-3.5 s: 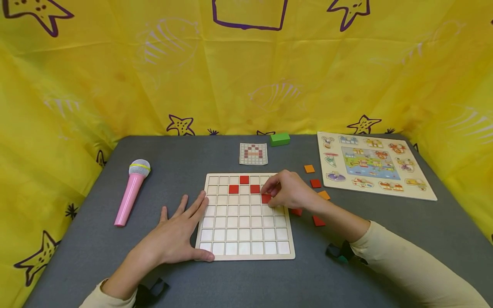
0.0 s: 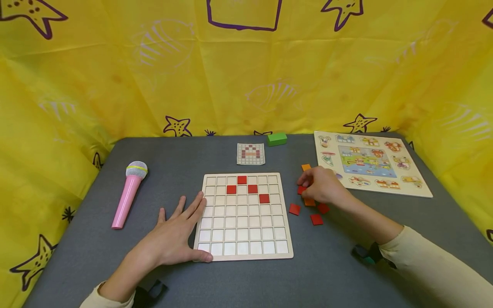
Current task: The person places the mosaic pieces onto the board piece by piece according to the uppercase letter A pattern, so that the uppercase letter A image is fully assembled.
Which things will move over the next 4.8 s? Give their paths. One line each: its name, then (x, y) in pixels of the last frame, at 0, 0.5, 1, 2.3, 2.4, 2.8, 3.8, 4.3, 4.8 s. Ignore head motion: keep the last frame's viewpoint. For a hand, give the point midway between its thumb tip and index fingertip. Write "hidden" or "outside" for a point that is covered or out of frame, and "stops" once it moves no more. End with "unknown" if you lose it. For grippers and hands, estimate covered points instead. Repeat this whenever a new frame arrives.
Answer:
red square mosaic tile: (301, 190) (300, 189) (297, 187) (273, 190) (271, 191) (260, 193) (231, 197) (224, 197) (221, 198)
right hand: (300, 191) (298, 190) (294, 189) (269, 193) (267, 193) (254, 197) (227, 200) (220, 200) (217, 201)

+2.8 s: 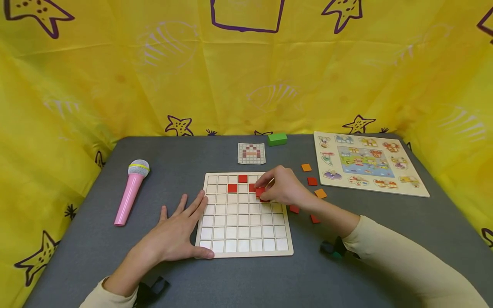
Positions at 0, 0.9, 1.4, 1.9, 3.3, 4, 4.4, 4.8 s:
red square mosaic tile: (260, 192) (233, 195) (225, 196) (222, 196) stops
right hand: (255, 195) (228, 198) (222, 198) (218, 199) (218, 200) (226, 198) (241, 193) (261, 186)

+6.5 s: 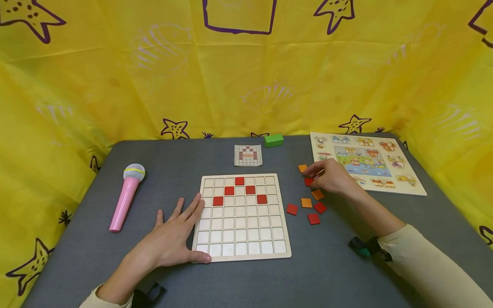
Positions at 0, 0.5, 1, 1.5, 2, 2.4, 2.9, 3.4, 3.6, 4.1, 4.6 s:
red square mosaic tile: (309, 181) (309, 182) (307, 181) (305, 180) (299, 182) (291, 188) (283, 195) (274, 201) (271, 203) (266, 208) (263, 209)
right hand: (307, 182) (308, 184) (306, 183) (303, 182) (297, 184) (289, 190) (279, 197) (271, 204) (268, 206) (265, 211) (262, 212)

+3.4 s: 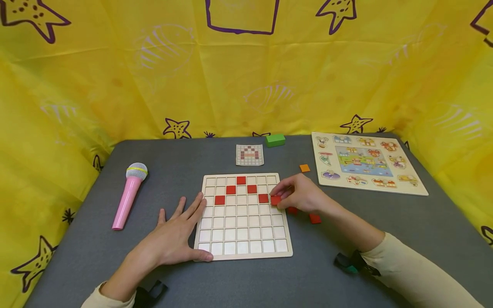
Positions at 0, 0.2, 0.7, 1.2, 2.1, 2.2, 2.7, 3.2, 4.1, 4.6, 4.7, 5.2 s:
red square mosaic tile: (276, 200) (273, 202) (267, 207) stops
right hand: (272, 203) (270, 205) (266, 210) (264, 211) (263, 211) (264, 208) (278, 202) (288, 206) (292, 210) (293, 210) (293, 210) (290, 206)

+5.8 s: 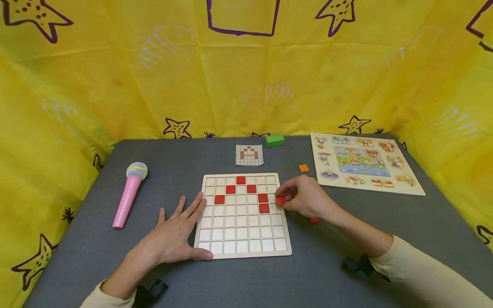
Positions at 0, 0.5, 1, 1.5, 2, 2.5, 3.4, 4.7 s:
red square mosaic tile: (280, 200) (268, 200) (255, 203) (240, 205) (228, 207) (220, 208) stops
right hand: (277, 203) (265, 203) (252, 206) (239, 208) (225, 210) (218, 212) (216, 213) (241, 202)

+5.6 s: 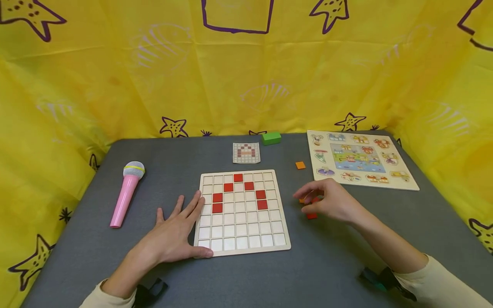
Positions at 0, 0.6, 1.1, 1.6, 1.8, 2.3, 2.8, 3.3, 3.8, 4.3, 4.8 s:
red square mosaic tile: (311, 216) (311, 216) (310, 214) (309, 213) (307, 212) (293, 210) (281, 210) (269, 214) (265, 215) stops
right hand: (297, 206) (307, 215) (309, 217) (307, 216) (304, 215) (291, 213) (277, 214) (267, 218) (262, 219) (263, 219) (267, 217)

